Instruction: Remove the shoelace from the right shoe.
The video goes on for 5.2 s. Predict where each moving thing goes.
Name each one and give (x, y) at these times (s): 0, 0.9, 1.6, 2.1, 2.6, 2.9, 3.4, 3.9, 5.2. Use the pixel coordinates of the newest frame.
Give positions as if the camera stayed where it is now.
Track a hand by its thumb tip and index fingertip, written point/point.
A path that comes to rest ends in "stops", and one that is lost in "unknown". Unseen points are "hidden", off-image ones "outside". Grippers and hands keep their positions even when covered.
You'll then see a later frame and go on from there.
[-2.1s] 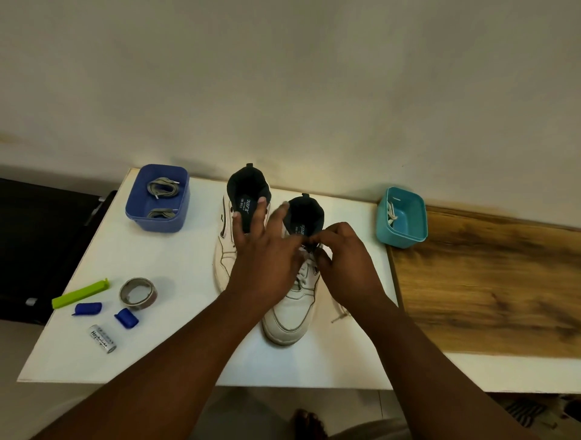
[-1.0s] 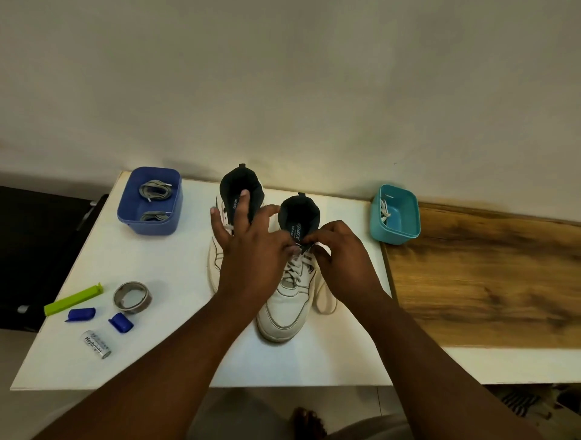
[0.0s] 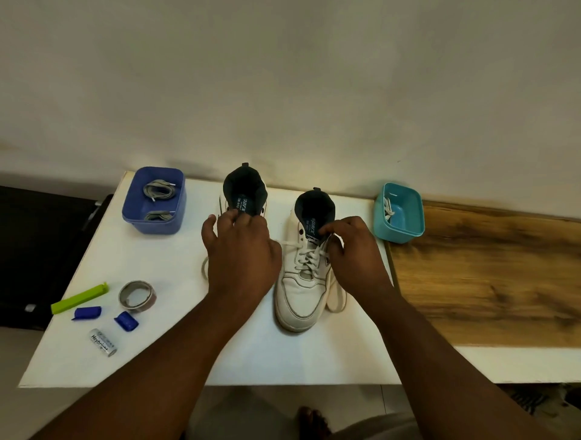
white sneaker with dark lining: (306, 261) (302, 269) (299, 265) (301, 265) (299, 264) (294, 264) stops
white shoelace: (307, 255) (308, 264) (301, 259) (308, 258) (306, 256) (300, 256) (298, 254) (298, 254) (291, 249)
left hand: (265, 237)/(260, 233) (304, 251)/(301, 247) (278, 243)/(288, 241) (301, 247)/(299, 243) (292, 243)/(297, 238) (281, 231)/(282, 228) (275, 225)/(276, 220) (271, 234)/(274, 223) (235, 211)/(230, 206)
right hand: (335, 240)/(322, 230) (320, 253)/(309, 251) (322, 249)/(315, 246) (324, 249)/(312, 243) (324, 249)/(311, 246) (323, 247)/(311, 242) stops

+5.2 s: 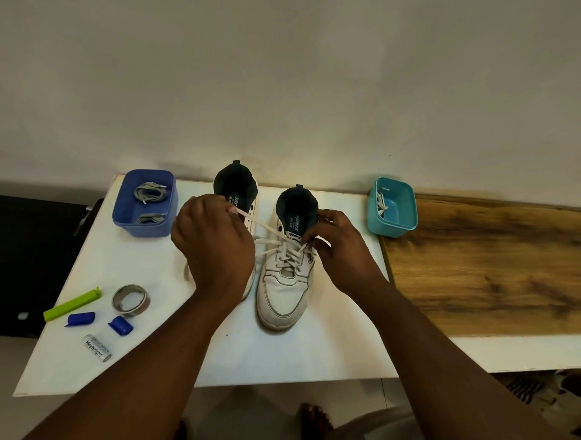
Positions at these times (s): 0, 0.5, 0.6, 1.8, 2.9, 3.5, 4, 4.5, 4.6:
white shoelace: (284, 247) (288, 251) (285, 252) (285, 252) (281, 253) (283, 254) (297, 259) stops
left hand: (226, 212)/(221, 207) (237, 233)/(239, 215) (245, 242)/(255, 210) (276, 235)/(285, 228) (271, 232)/(280, 228) (272, 233)/(280, 229) (271, 233)/(281, 227) (271, 242)/(272, 228) (277, 244)/(277, 236)
right hand: (320, 242)/(306, 240) (312, 243)/(304, 236) (300, 246)/(298, 236) (299, 251)/(293, 240) (296, 249)/(292, 244) (301, 246)/(297, 240) (344, 233)/(343, 235) (317, 243)/(306, 227) (317, 243)/(309, 226)

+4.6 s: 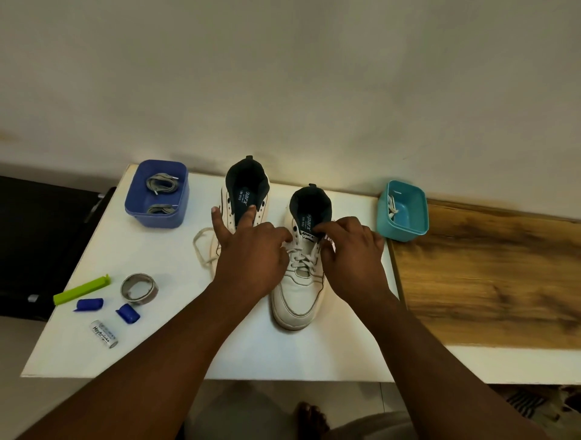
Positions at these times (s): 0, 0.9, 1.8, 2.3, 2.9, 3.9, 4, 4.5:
white shoelace: (302, 257) (299, 255) (292, 249) (291, 252) (289, 255) (310, 249) (309, 249) (310, 255)
left hand: (287, 241)/(287, 233) (291, 234)/(294, 228) (290, 235)/(292, 235) (285, 233)/(289, 236) (285, 230)/(289, 234) stops
right hand: (327, 243)/(319, 225) (311, 249)/(310, 247) (306, 250)/(297, 245) (306, 250)/(302, 244) (308, 245)/(301, 242) (367, 233)/(365, 229) (344, 236)/(347, 220) (353, 233)/(347, 248)

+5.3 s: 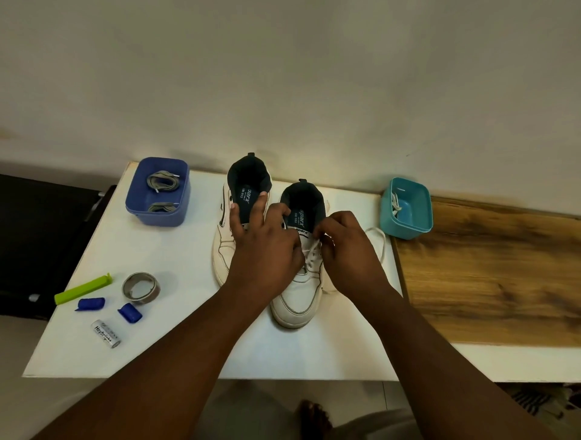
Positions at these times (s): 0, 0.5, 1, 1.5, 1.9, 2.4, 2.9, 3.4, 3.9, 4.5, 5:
white shoelace: (311, 256) (308, 256) (305, 254) (306, 254) (301, 253) (294, 248) (295, 248) (290, 252) (296, 258) (304, 257) (293, 256)
left hand: (296, 243)/(290, 242) (292, 234)/(289, 236) (289, 237)/(288, 235) (297, 245)/(293, 243) (280, 229)/(287, 212) (247, 213)/(242, 200) (249, 206)/(245, 195) (253, 205)/(245, 197) (262, 226)/(270, 199) (280, 232)/(280, 223) (280, 228)/(276, 213)
right hand: (325, 241)/(315, 235) (324, 243)/(313, 235) (325, 242)/(310, 234) (325, 244)/(311, 237) (328, 241)/(309, 234) (326, 242)/(309, 235) (325, 242)/(309, 235) (325, 241)/(311, 235) (323, 245)/(311, 226) (327, 247)/(318, 242) (299, 252)/(296, 255)

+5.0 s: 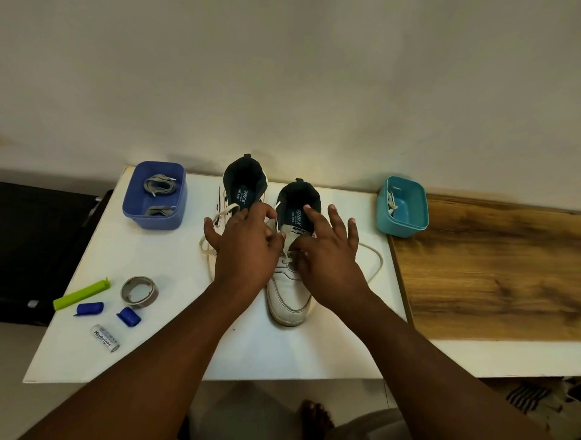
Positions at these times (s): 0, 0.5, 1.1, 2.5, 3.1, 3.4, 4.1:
white shoelace: (290, 257) (290, 258) (291, 253) (306, 246) (297, 253) (290, 254) (330, 252)
left hand: (277, 229)/(272, 214) (278, 228)/(271, 207) (281, 228)/(272, 201) (279, 227)/(272, 203) (279, 227)/(270, 201) (280, 226)/(268, 201) (290, 242)/(290, 233)
right hand: (296, 252)/(293, 255) (301, 249)/(297, 249) (307, 247)/(302, 246) (342, 231)/(337, 227) (314, 242)/(308, 240) (300, 249)/(296, 242) (355, 240)/(353, 229)

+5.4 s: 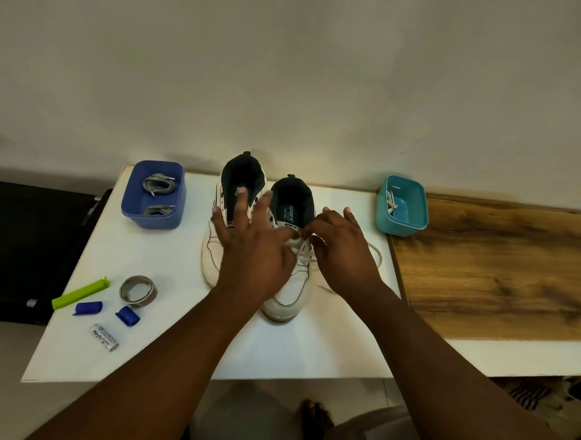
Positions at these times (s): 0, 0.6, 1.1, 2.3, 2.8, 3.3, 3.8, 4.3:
white shoelace: (304, 252) (303, 251) (300, 248) (300, 251) (264, 217) (194, 262) (192, 267) (192, 268)
left hand: (288, 246)/(285, 237) (288, 246)/(286, 240) (289, 241)/(290, 231) (288, 246)/(282, 244) (250, 221)/(245, 212) (286, 234)/(269, 239) (279, 233)/(273, 239) (274, 233)/(272, 239)
right hand: (320, 239)/(304, 235) (321, 241)/(304, 235) (321, 240)/(306, 236) (320, 241)/(308, 236) (322, 240)/(310, 233) (291, 254)/(290, 255) (318, 248)/(319, 240) (315, 237)/(309, 232)

